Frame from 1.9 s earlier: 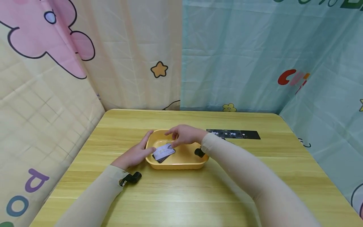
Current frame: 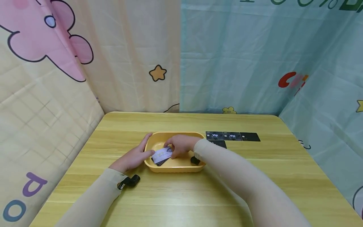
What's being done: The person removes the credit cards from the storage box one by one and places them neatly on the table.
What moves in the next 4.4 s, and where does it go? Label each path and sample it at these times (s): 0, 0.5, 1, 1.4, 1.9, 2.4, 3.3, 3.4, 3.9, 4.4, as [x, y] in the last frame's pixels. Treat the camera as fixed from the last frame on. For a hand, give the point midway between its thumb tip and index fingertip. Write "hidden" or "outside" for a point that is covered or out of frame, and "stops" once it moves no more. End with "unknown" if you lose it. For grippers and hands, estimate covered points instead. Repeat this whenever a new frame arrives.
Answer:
pale lavender card: [162, 154] [163, 155] [162, 155] [162, 153] [162, 153] [162, 153] [164, 148] [164, 147] [170, 141] [179, 134]
right hand: [165, 155] [165, 154] [165, 153] [165, 151] [164, 151] [164, 150] [167, 146] [168, 145] [173, 138] [183, 133]

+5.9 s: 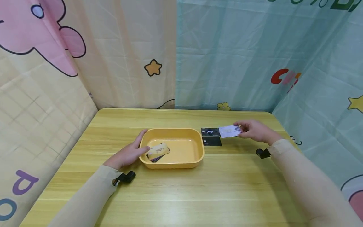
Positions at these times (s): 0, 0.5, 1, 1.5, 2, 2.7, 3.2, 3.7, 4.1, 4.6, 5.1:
pale lavender card: [230, 131] [230, 139] [231, 140] stops
right hand: [235, 132] [236, 139] [235, 140] [235, 141] [235, 142] [234, 143] [234, 143] [234, 143] [233, 140] [223, 131] [206, 126]

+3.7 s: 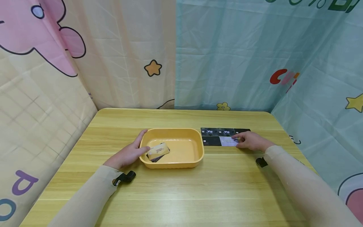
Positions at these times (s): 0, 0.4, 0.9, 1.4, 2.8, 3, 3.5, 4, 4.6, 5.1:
right hand: [233, 142] [233, 140] [223, 131] [206, 125] [166, 133] [164, 136] [163, 149] [162, 152] stops

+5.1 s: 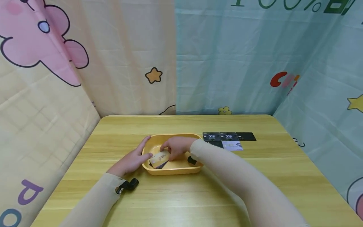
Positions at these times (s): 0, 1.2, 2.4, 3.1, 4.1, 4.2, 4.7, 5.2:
gold card: [160, 158] [159, 157] [160, 152] [161, 152] [164, 149] [165, 148] [173, 141] [187, 135]
right hand: [163, 157] [162, 155] [163, 151] [164, 150] [166, 148] [167, 147] [177, 140] [192, 134]

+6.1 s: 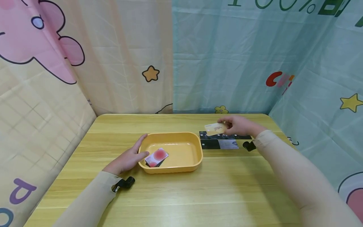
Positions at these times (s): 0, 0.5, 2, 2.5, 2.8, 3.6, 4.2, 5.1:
gold card: [215, 129] [231, 131] [246, 143] stops
right hand: [220, 129] [236, 131] [251, 143] [250, 144] [250, 144] [249, 145] [249, 144] [233, 132]

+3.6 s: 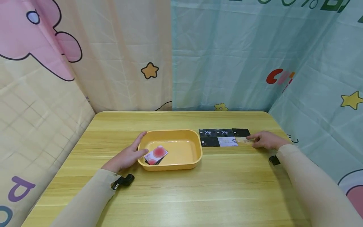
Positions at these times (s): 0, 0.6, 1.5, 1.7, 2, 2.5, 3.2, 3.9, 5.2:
right hand: [249, 143] [248, 142] [233, 130] [229, 128] [219, 127] [201, 128] [182, 132] [170, 136] [157, 144]

